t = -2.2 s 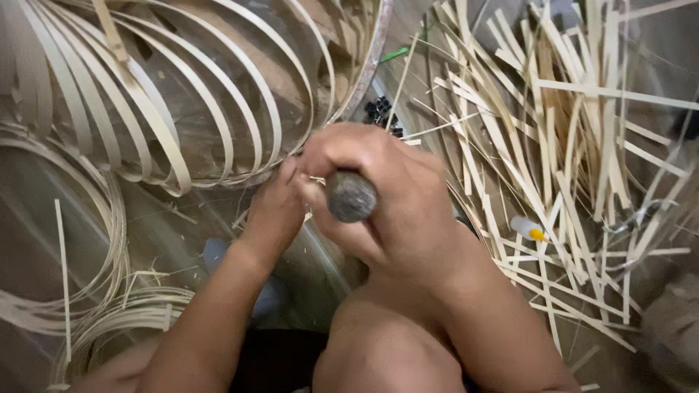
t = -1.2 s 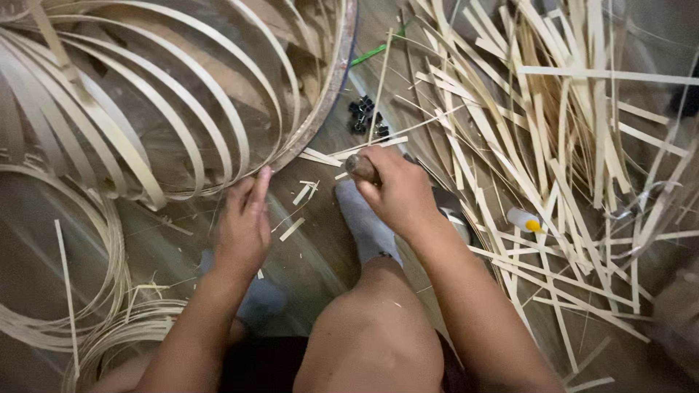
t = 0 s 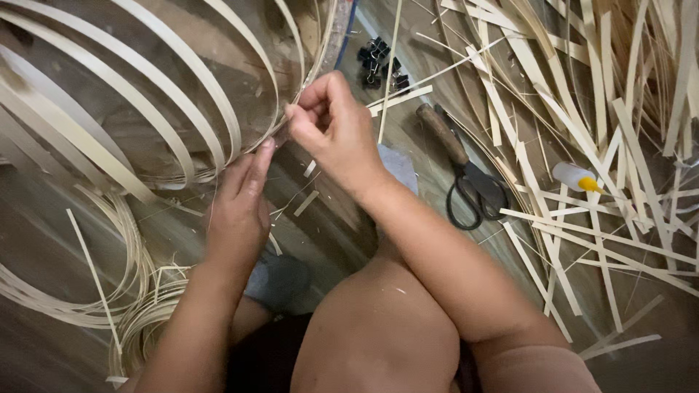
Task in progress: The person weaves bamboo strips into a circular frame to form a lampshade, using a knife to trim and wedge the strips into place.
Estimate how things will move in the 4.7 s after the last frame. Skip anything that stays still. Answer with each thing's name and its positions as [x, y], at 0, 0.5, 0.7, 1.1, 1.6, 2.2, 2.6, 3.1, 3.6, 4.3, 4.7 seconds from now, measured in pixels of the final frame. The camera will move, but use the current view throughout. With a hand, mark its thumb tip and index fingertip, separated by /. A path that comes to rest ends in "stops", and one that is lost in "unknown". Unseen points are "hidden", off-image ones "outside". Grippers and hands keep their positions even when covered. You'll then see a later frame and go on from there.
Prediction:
bamboo lampshade on round mold: [142, 66] [130, 50] [141, 49] [160, 46] [162, 52] [130, 11] outside outside outside [122, 26] [96, 27]
wooden-handled knife: [457, 156] [457, 156] [457, 156] [457, 156] [457, 156] [457, 156] [457, 156] [457, 156] [457, 156] [460, 172] [427, 188]
left hand: [253, 190]/[271, 145] [251, 187]/[268, 143] [249, 188]/[265, 147] [260, 184]/[272, 143] [288, 156]/[297, 107] [265, 189]/[262, 136] [284, 181]/[285, 131] [330, 141]/[325, 70] [324, 140]/[315, 74] [297, 151]/[293, 93] [278, 161]/[279, 112]
right hand: [291, 110]/[310, 105] [288, 124]/[297, 106] [287, 138]/[283, 121] [303, 115]/[301, 98] [305, 83]/[320, 83] [321, 72]/[336, 58] [347, 36]/[348, 24] outside/[346, 5] [367, 32]/[375, 37] [456, 183]/[474, 171] [431, 193]/[442, 180]

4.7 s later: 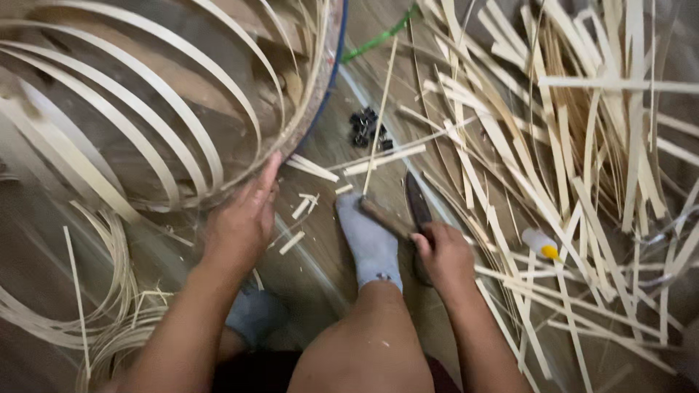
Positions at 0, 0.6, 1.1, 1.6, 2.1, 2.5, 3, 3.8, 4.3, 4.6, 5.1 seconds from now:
bamboo lampshade on round mold: [137, 82] [137, 106] [144, 120] [95, 98] [81, 82] [96, 81] [142, 54] [147, 76] [153, 75] [148, 73] [143, 69]
wooden-handled knife: [406, 231] [488, 192] [370, 179] [338, 218] [161, 140] [459, 6] [416, 157] [414, 175] stops
left hand: [272, 197]/[276, 155] [278, 196]/[275, 151] [275, 197]/[278, 152] [269, 194]/[272, 151] [270, 197]/[269, 166] [271, 199]/[272, 156] [285, 208]/[288, 162] [301, 180]/[290, 129] [313, 167]/[296, 97] [318, 160]/[309, 91] [257, 220]/[243, 172]
right hand: [411, 237]/[421, 225] [418, 193]/[438, 173] [299, 174]/[299, 157] [285, 202]/[281, 190] [210, 114]/[204, 73] [393, 63]/[402, 68] [398, 165]/[420, 136] [300, 92]/[314, 92] [310, 50]/[319, 60] [312, 55]/[326, 67] [312, 106]/[307, 110]

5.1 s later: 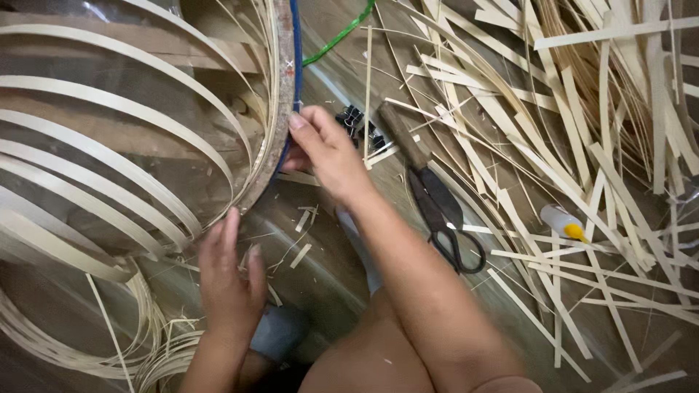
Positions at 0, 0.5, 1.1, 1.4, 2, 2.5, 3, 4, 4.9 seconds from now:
bamboo lampshade on round mold: [109, 120] [124, 115] [108, 102] [85, 91] [120, 101] [110, 112] [115, 115] [145, 126] [152, 137]
left hand: [261, 247]/[236, 205] [290, 219]/[264, 171] [283, 217]/[273, 172] [306, 218]/[286, 166] [281, 225]/[266, 182] [279, 217]/[278, 176] [287, 218]/[283, 172] [275, 229]/[263, 187] [250, 239]/[236, 199]
right hand: [296, 119]/[293, 122] [315, 96]/[334, 67] [285, 144]/[331, 97] [306, 101]/[347, 59] [279, 153]/[298, 151] [292, 138]/[309, 141] [301, 140]/[319, 145] [281, 159]/[299, 161] [244, 196]/[265, 188]

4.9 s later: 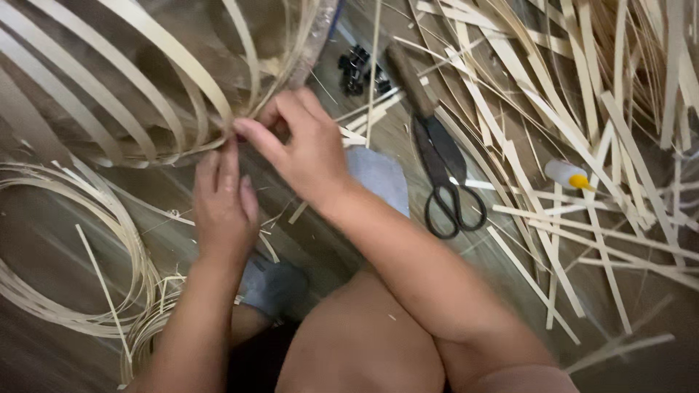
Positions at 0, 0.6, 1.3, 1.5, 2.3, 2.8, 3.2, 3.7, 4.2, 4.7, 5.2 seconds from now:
bamboo lampshade on round mold: [137, 49] [128, 85] [138, 82] [139, 91] [183, 102] [207, 120] [232, 134] [187, 144] hidden hidden hidden
wooden-handled knife: [425, 111] [425, 111] [425, 111] [425, 111] [425, 111] [425, 111] [436, 88] [463, 92] [405, 193] [394, 156] [378, 158]
left hand: [244, 183]/[230, 134] [232, 186]/[235, 147] [226, 194]/[200, 158] [219, 194]/[199, 158] [220, 193]/[211, 163] [215, 199]/[208, 164] [223, 182]/[224, 147] [238, 175]/[237, 136] [234, 161]/[239, 138] [227, 163]/[233, 144] unknown
right hand: [240, 123]/[263, 116] [262, 134]/[239, 113] [230, 164]/[208, 150] [241, 154]/[212, 140] [245, 155]/[219, 149] [314, 142]/[298, 124] [441, 120]/[450, 89] [453, 110]/[465, 83] [367, 192]/[389, 152] [353, 163]/[375, 133] [312, 141]/[325, 121]

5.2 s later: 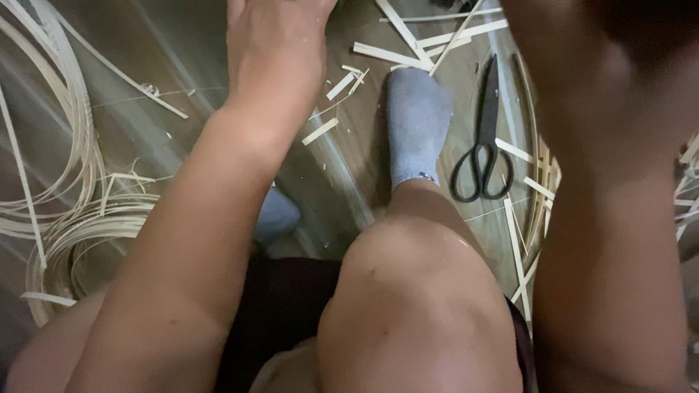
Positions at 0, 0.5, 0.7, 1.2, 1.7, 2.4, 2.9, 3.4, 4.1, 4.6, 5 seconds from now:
wooden-handled knife: [639, 16] [534, 72] [487, 96] [564, 60] outside [543, 87] [538, 97] stops

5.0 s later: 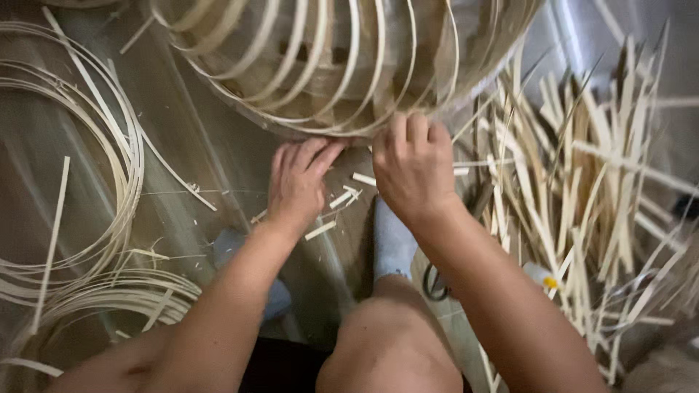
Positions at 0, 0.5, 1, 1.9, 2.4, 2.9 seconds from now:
bamboo lampshade on round mold: [344, 44] [349, 8] outside outside outside outside
left hand: [314, 172]/[332, 140] [304, 140]/[312, 131] [313, 139]/[321, 133] [328, 136]/[327, 121] [335, 133]/[332, 118] [339, 134]/[332, 120]
right hand: [388, 151]/[394, 135] [379, 162]/[379, 147] [382, 168]/[387, 155] [405, 171]/[411, 156] [408, 185]/[418, 160] [416, 174]/[416, 156]

